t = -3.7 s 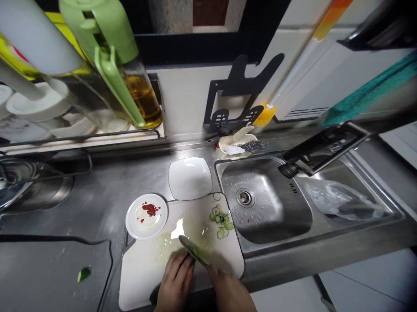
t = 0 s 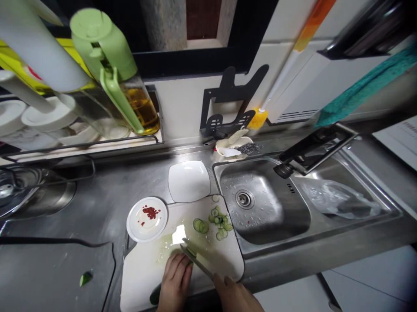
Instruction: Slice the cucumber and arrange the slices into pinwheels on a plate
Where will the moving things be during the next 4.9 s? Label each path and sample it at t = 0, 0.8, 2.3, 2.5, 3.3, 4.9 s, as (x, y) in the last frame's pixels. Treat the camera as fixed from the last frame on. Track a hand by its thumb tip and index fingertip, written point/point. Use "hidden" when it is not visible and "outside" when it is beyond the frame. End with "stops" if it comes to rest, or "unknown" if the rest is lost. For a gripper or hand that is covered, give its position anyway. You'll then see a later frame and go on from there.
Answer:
kitchen knife: (204, 270) (198, 259) hidden (203, 270) (195, 256) (205, 272)
right hand: (233, 296)/(214, 284) (221, 279)/(206, 271) unknown

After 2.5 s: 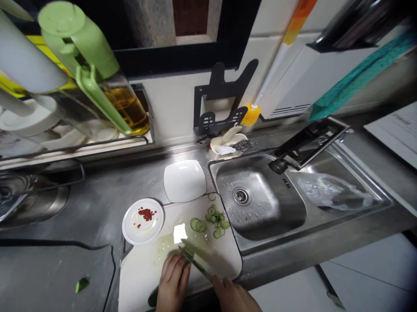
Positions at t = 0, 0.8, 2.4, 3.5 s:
kitchen knife: (201, 269) (193, 256) (202, 271) (192, 256)
right hand: (229, 293)/(213, 288) (215, 276)/(202, 268) (231, 300)/(213, 291) (213, 277)/(201, 267)

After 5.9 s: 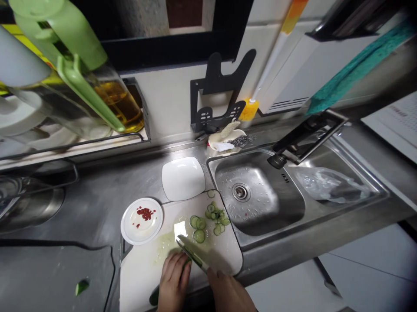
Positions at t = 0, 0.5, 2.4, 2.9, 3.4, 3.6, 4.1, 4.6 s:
kitchen knife: (198, 261) (192, 254) (199, 263) (194, 256) (194, 252) (194, 250) (207, 250) (211, 246)
long green cucumber: (169, 277) (169, 277) (168, 278) (169, 278) (170, 278) (162, 285) (132, 287) (132, 288)
bunch of cucumber slices: hidden hidden hidden (193, 251) (193, 247) (193, 246) (200, 241) (202, 238)
left hand: (187, 264)/(189, 256) (186, 265)/(189, 256) (186, 265)/(188, 256) (186, 265)/(188, 256) (187, 268)/(188, 255) (173, 273)/(172, 257) (143, 268)/(133, 255) (194, 261)/(192, 252)
right hand: (222, 283)/(207, 276) (213, 275)/(201, 265) (228, 292)/(210, 283) (216, 278)/(203, 271) unknown

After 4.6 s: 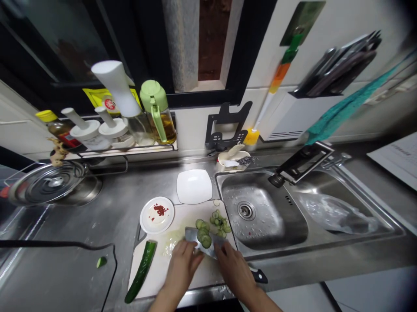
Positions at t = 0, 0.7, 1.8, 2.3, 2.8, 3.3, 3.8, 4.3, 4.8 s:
kitchen knife: (212, 247) (223, 269) (210, 269) (207, 268) (208, 268) (208, 268) (208, 267) (207, 267) (198, 269)
left hand: (196, 253)/(195, 246) (199, 228)/(203, 220) (178, 250)/(183, 250) (170, 256)/(177, 246) (178, 251)/(183, 248) (177, 248)/(182, 241) (176, 251)/(180, 250) (175, 248)/(178, 251) (174, 247)/(177, 251)
right hand: (226, 258)/(215, 244) (241, 291)/(227, 273) (228, 288)/(217, 283) (225, 287)/(214, 280) (225, 288)/(214, 279) (225, 288)/(214, 278) (223, 283)/(214, 271) (222, 283)/(213, 273) (216, 288)/(204, 276)

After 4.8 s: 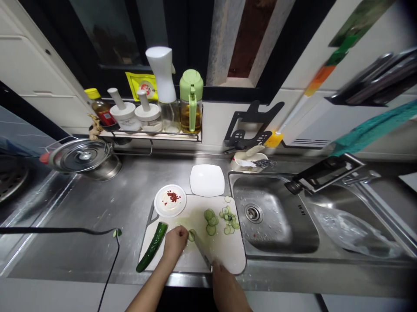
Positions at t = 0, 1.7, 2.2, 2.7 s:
kitchen knife: (206, 257) hidden (214, 268) (217, 269)
thin cucumber slice: (192, 235) (179, 230) (179, 230) hidden
thin cucumber slice: hidden hidden (206, 216) (199, 232)
left hand: (184, 233)/(187, 237) (202, 219)/(203, 212) (204, 216)/(206, 215) (193, 231)/(197, 230)

